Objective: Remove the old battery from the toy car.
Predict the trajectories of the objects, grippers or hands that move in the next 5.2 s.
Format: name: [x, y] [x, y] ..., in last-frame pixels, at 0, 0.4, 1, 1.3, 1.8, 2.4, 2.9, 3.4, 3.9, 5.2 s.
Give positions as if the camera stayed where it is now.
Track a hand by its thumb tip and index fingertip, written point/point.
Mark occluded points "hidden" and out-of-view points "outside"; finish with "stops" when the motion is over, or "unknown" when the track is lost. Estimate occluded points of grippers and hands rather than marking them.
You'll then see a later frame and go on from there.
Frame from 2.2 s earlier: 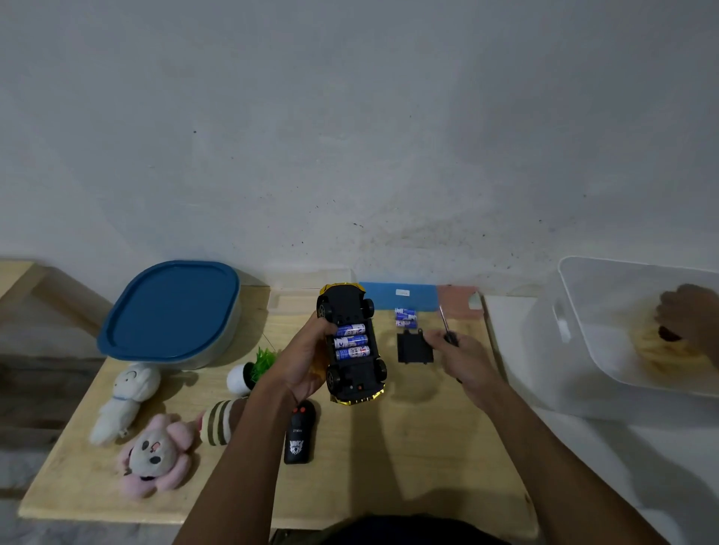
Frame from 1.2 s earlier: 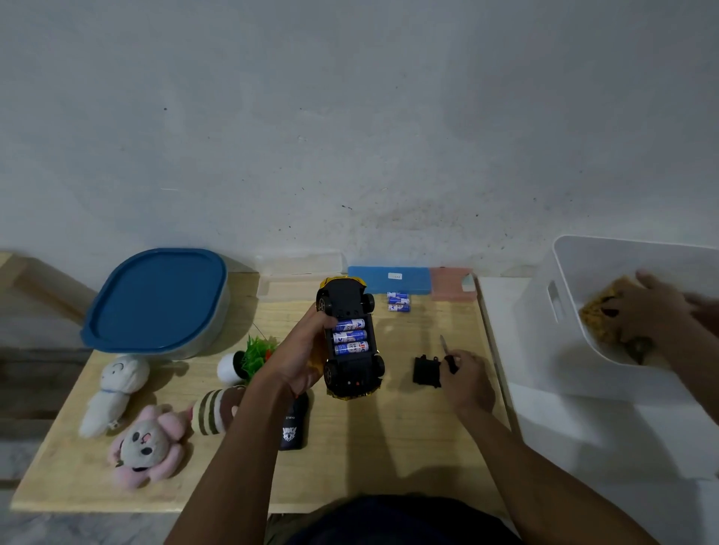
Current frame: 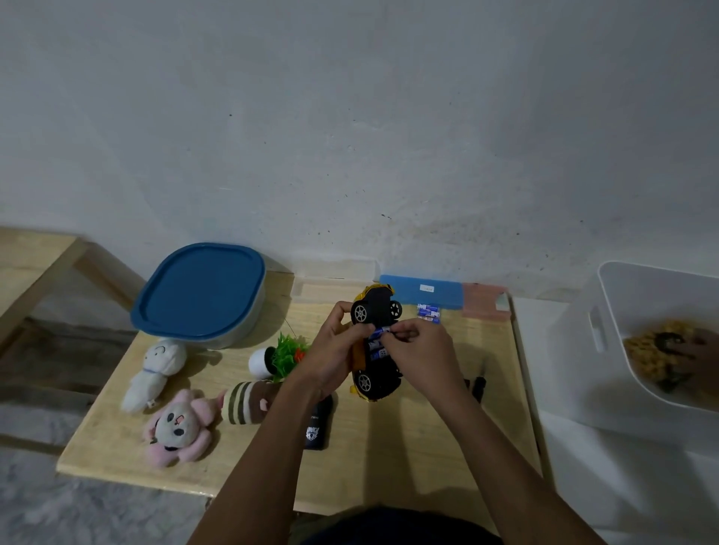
yellow and black toy car: [375, 342] [371, 335] [371, 323] [360, 306] [359, 304] [354, 305] [349, 289] [340, 274] [340, 276] [349, 272]
blue and white AA battery: [379, 333] [379, 322] [373, 303] [410, 294] [383, 296] [379, 302] [414, 290] [395, 284] [385, 284] [395, 279]
blue and white AA battery: [377, 344] [373, 335] [374, 322] [361, 306] [366, 304] [361, 298] [420, 295] [396, 292] [386, 292] [398, 287]
blue and white AA battery: [380, 354] [375, 345] [377, 332] [365, 316] [362, 316] [358, 315] [353, 298] [350, 285] [351, 286] [362, 281]
left hand: [375, 330]/[370, 318] [369, 320]/[369, 299] [364, 304]/[369, 287] [346, 288]/[355, 275] [353, 289]/[358, 270] [345, 283]/[351, 278] [332, 265]/[347, 263] [333, 255]/[335, 248] [336, 258]/[332, 247] [338, 253]/[343, 247]
right hand: [384, 330]/[390, 324] [382, 322]/[386, 323] [378, 295]/[381, 288] [400, 271]/[384, 271] [349, 310]/[357, 296] [351, 302]/[352, 299] [410, 269]/[405, 269] [362, 281]/[362, 278] [356, 285]/[363, 278] [357, 282]/[371, 278]

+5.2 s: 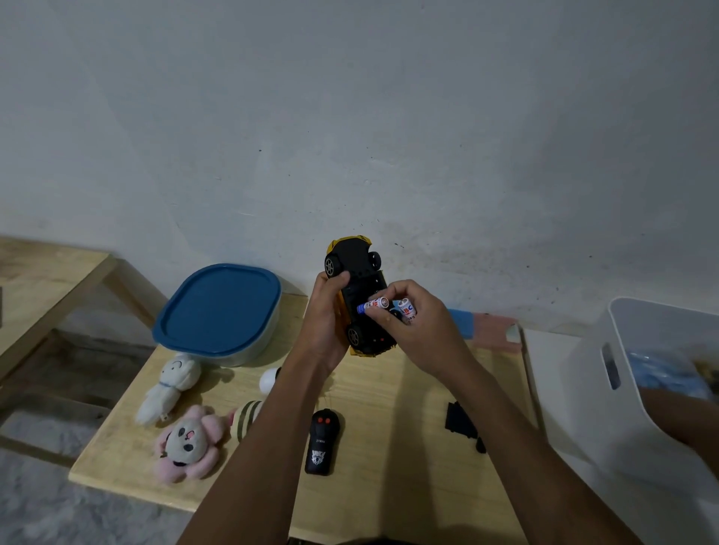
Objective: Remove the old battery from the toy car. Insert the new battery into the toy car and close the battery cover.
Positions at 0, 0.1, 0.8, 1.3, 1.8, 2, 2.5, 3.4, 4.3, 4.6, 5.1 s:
yellow and black toy car: [361, 296] [360, 297] [380, 342] [405, 395] [407, 404] stops
blue and white AA battery: [404, 305] [406, 301] [441, 342] [457, 374] [490, 353] [500, 342] [490, 344] [506, 322] [485, 338] [493, 336] [499, 322]
blue and white AA battery: [408, 312] [408, 310] [443, 348] [460, 383] [493, 357] hidden hidden [508, 325] [487, 342] [496, 339] [497, 325]
blue and white AA battery: [373, 305] [371, 304] [440, 349] hidden hidden hidden hidden hidden hidden hidden [494, 328]
left hand: [351, 277]/[356, 272] [350, 277]/[356, 274] [369, 315]/[372, 322] [393, 366]/[394, 377] [396, 358]/[384, 356] [428, 335]/[424, 333] [479, 343]/[474, 350] [473, 351]/[475, 358] [473, 337]/[478, 356] stops
right hand: [368, 306]/[382, 303] [371, 303]/[382, 300] [437, 311]/[431, 323] [453, 334]/[434, 357] [470, 343]/[471, 362] [487, 343]/[498, 329] [496, 340]/[498, 335] [499, 318]/[500, 308] [484, 337]/[483, 339] [484, 332]/[488, 330] [501, 345]/[504, 335]

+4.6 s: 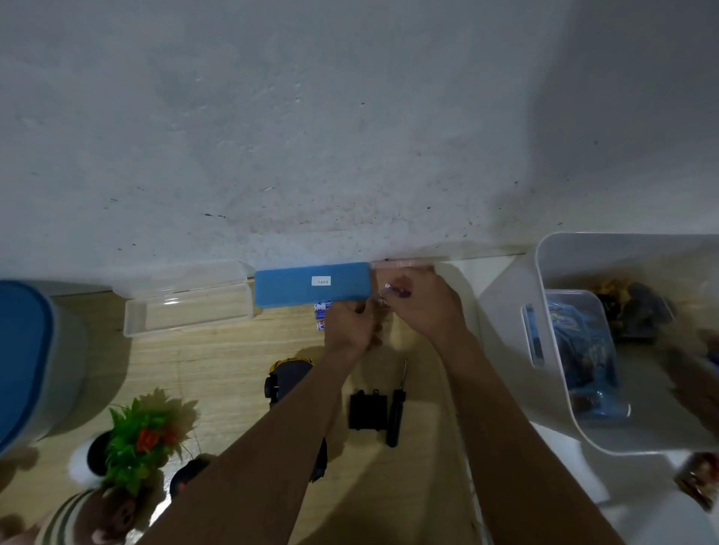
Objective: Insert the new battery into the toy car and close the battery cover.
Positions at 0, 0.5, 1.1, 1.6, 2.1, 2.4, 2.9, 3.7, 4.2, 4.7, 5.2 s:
yellow and black toy car: [297, 414] [297, 414] [297, 414] [297, 414] [291, 414] [280, 410] [273, 418] [257, 420] [253, 403] [254, 388] [252, 383]
black battery cover: [367, 410] [367, 410] [367, 410] [367, 410] [355, 417] [345, 401] [257, 456] [228, 482] [335, 423] stops
blue and white AA battery: [395, 289] [401, 271] [401, 271] hidden hidden hidden hidden hidden hidden hidden hidden
blue and white AA battery: [400, 292] [399, 276] [399, 276] hidden hidden hidden hidden hidden hidden hidden hidden
blue and white AA battery: [321, 326] [321, 326] [321, 326] [321, 326] [321, 326] [321, 326] [321, 326] [321, 326] [321, 326] [326, 326] [296, 327]
left hand: [372, 294]/[378, 320] [375, 301]/[380, 309] [374, 294]/[374, 310] [298, 364]/[269, 360] [285, 412]/[276, 412] [270, 408]/[270, 414] [234, 402]/[286, 397] [216, 408]/[269, 395] [212, 395]/[252, 383] [213, 377]/[246, 367] [210, 373]/[247, 360]
right hand: [383, 290]/[389, 283] [407, 296]/[410, 278] [408, 292]/[413, 274] [360, 416]/[384, 372] [364, 408]/[369, 400] [369, 385]/[365, 381] [288, 404]/[285, 404] [280, 399]/[274, 393] [362, 380]/[355, 385] [339, 328]/[337, 309] [301, 321]/[298, 298]

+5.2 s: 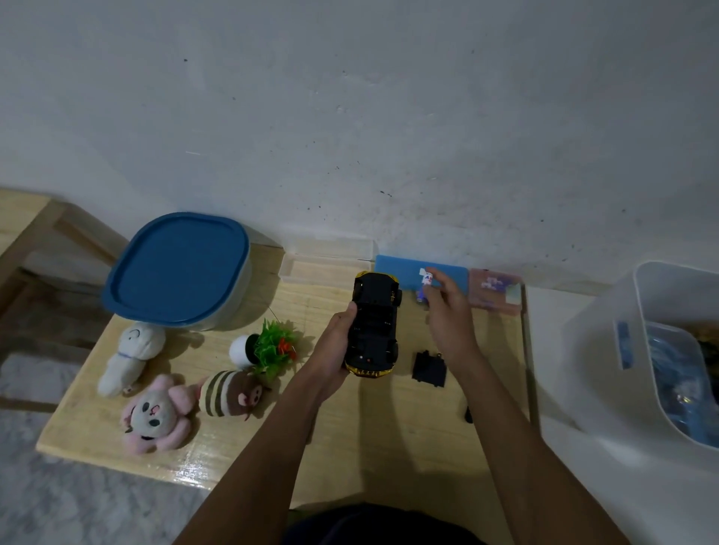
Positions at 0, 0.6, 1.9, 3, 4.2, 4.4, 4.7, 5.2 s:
blue and white AA battery: [425, 283] [379, 310] [367, 303] [361, 312] [365, 306] stops
blue and white AA battery: [429, 302] [429, 302] [420, 294] [363, 321] [365, 316] stops
blue and white AA battery: [429, 295] [429, 295] [429, 295] [429, 295] [429, 295] [421, 295] [425, 307] [400, 305]
left hand: [354, 302]/[370, 310] [356, 313]/[361, 316] [348, 302]/[353, 306] [344, 314]/[358, 318] [345, 307]/[358, 310] stops
right hand: [427, 282]/[426, 268] [380, 308]/[393, 308] [428, 296]/[427, 290] [346, 319]/[349, 304] [426, 311]/[429, 297] [432, 321]/[433, 310] [423, 301]/[426, 297] [403, 298]/[408, 293]

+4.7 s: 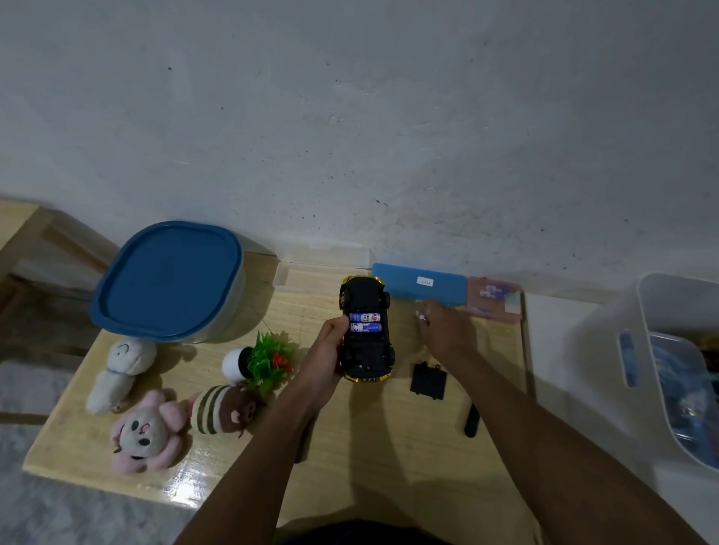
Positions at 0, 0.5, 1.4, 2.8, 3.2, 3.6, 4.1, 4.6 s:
yellow and black toy car: [365, 328] [365, 327] [364, 335] [368, 346] stops
black battery cover: [428, 380] [428, 380] hidden [365, 351] [365, 350] [366, 356] [370, 356] [372, 353]
black-handled screwdriver: [473, 417] [473, 417] [473, 417] [473, 417] [473, 417] [473, 417] [473, 417] [465, 393]
blue and white AA battery: [422, 317] [397, 324] [365, 351] hidden [362, 365] hidden hidden hidden
left hand: [343, 319]/[355, 321] [340, 317]/[355, 318] [342, 326]/[357, 330] [343, 331]/[359, 333] [344, 331]/[360, 333] [346, 333]/[361, 337] [359, 342]/[364, 348] [365, 339]/[366, 343]
right hand: [421, 311]/[424, 306] [399, 313]/[405, 307] [421, 337]/[417, 331] [382, 335]/[384, 327] [382, 331]/[385, 325] [380, 335]/[382, 325] [382, 334]/[379, 336] [434, 334]/[434, 338]

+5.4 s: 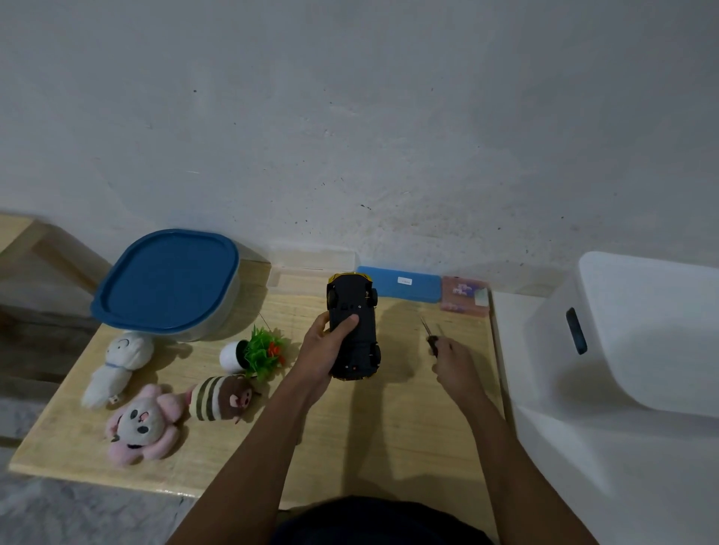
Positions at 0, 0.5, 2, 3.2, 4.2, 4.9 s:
black-handled screwdriver: [433, 340] [384, 320] [386, 312] [385, 306] [377, 309] [372, 315]
left hand: [357, 320]/[351, 310] [352, 313]/[344, 298] [357, 310]/[346, 290] [349, 308]/[338, 290] stops
right hand: [438, 339]/[424, 350] [385, 318]/[380, 319] [394, 302]/[405, 299] [393, 303]/[404, 314] [382, 303]/[397, 311] [388, 295]/[403, 324]

